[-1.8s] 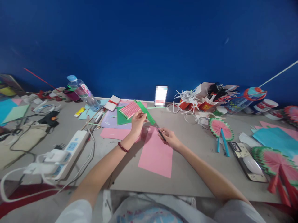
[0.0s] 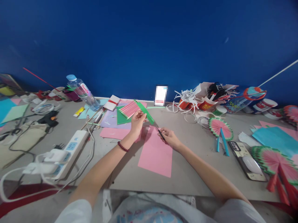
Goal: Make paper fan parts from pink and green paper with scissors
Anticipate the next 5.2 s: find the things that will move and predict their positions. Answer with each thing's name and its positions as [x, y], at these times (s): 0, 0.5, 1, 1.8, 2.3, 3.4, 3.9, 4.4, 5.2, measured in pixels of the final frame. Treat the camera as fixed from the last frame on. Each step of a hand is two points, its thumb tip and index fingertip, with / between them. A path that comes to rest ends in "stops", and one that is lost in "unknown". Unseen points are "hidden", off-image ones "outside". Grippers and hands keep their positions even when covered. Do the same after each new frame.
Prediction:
green paper strip: [146, 113] [146, 113] [146, 112] [151, 116] [151, 116] [151, 116] [146, 113] [148, 114] [152, 120]
left hand: [147, 114]/[144, 114] [147, 114]/[144, 113] [148, 114]/[145, 113] [152, 117]/[148, 115] [152, 118]/[148, 115] [152, 118]/[148, 115] [149, 115]/[148, 118] [151, 116]/[148, 120] [152, 116]/[149, 120]

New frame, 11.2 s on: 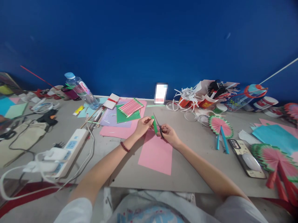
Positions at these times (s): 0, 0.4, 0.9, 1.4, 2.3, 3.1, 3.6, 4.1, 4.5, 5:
green paper strip: [155, 125] [152, 121] [154, 127] [158, 123] [146, 109] stops
left hand: [155, 119]/[152, 123] [152, 117]/[149, 121] [153, 117]/[151, 120] [159, 127]/[156, 123] [148, 112]/[144, 110] stops

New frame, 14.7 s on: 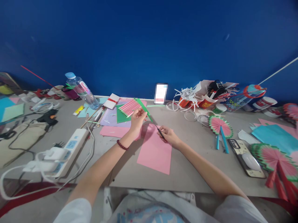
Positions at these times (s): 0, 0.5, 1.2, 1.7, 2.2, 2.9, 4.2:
green paper strip: [145, 109] [145, 109] [146, 109] [151, 113] stops
left hand: [147, 112]/[144, 111] [148, 113]/[144, 110] [148, 114]/[146, 110] [151, 116]/[147, 111] [153, 117]/[148, 112] stops

